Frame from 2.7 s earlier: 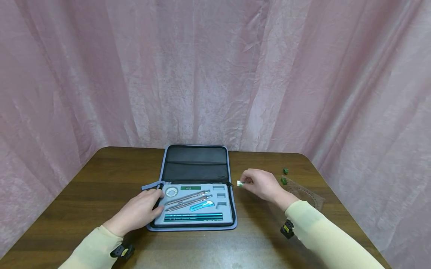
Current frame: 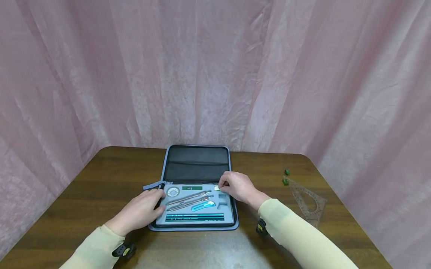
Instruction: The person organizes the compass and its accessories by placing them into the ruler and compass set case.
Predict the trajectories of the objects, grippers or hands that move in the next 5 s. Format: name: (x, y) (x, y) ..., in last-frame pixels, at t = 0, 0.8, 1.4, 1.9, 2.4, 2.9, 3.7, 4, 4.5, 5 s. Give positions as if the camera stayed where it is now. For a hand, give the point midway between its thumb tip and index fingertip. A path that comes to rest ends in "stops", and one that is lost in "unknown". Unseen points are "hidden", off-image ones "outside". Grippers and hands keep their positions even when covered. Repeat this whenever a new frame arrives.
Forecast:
right hand: (218, 188) (218, 189) (218, 189) (223, 180) (236, 178) (254, 178) (277, 179) (279, 180) stops

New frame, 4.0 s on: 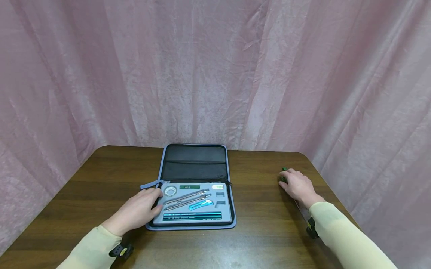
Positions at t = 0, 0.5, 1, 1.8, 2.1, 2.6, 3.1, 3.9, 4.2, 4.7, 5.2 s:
green pencil sharpener: (283, 179) (283, 179) (284, 179) (283, 179) (281, 179) (275, 179) (267, 178) (257, 180) (257, 180) (252, 180) (241, 185)
right hand: (277, 179) (278, 180) (279, 181) (278, 182) (276, 182) (270, 180) (262, 178) (256, 180) (256, 180) (251, 181) (241, 185)

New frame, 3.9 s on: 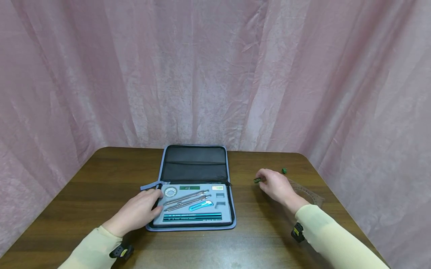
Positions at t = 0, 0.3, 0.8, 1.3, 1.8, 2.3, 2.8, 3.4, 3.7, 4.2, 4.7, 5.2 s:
green pencil sharpener: (257, 180) (257, 181) (252, 181) (241, 185) (230, 189) (224, 192) (220, 194) stops
right hand: (256, 180) (255, 181) (251, 182) (240, 186) (231, 189) (223, 192) (220, 194) (220, 195) (219, 196) (219, 194) (229, 186) (244, 179)

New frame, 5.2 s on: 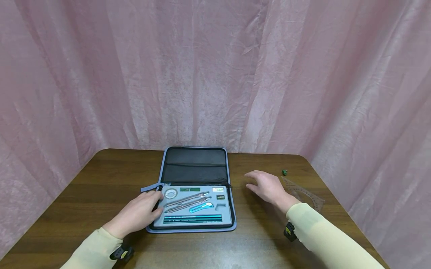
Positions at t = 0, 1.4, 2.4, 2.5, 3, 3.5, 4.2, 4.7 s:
right hand: (244, 180) (272, 170) (277, 174) (277, 174) (277, 175) (275, 177) (271, 177) (264, 173)

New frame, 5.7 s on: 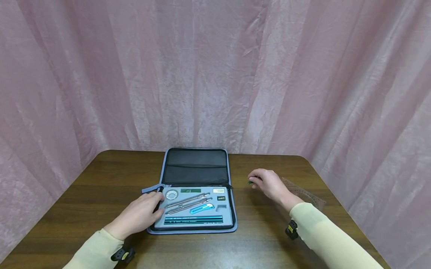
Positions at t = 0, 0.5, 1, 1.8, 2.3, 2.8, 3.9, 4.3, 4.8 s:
green angled compass attachment: (251, 182) (239, 185) (231, 195) (221, 203) (220, 205) (219, 207) (220, 207) (224, 208) (224, 208)
right hand: (247, 179) (238, 184) (233, 194) (224, 203) (221, 204) (221, 207) (223, 209) (226, 208) (228, 209)

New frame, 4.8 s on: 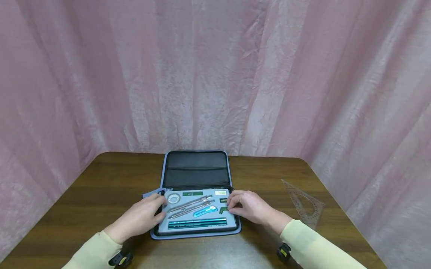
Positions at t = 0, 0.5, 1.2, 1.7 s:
left hand: (166, 210) (167, 199) (164, 167) (163, 166)

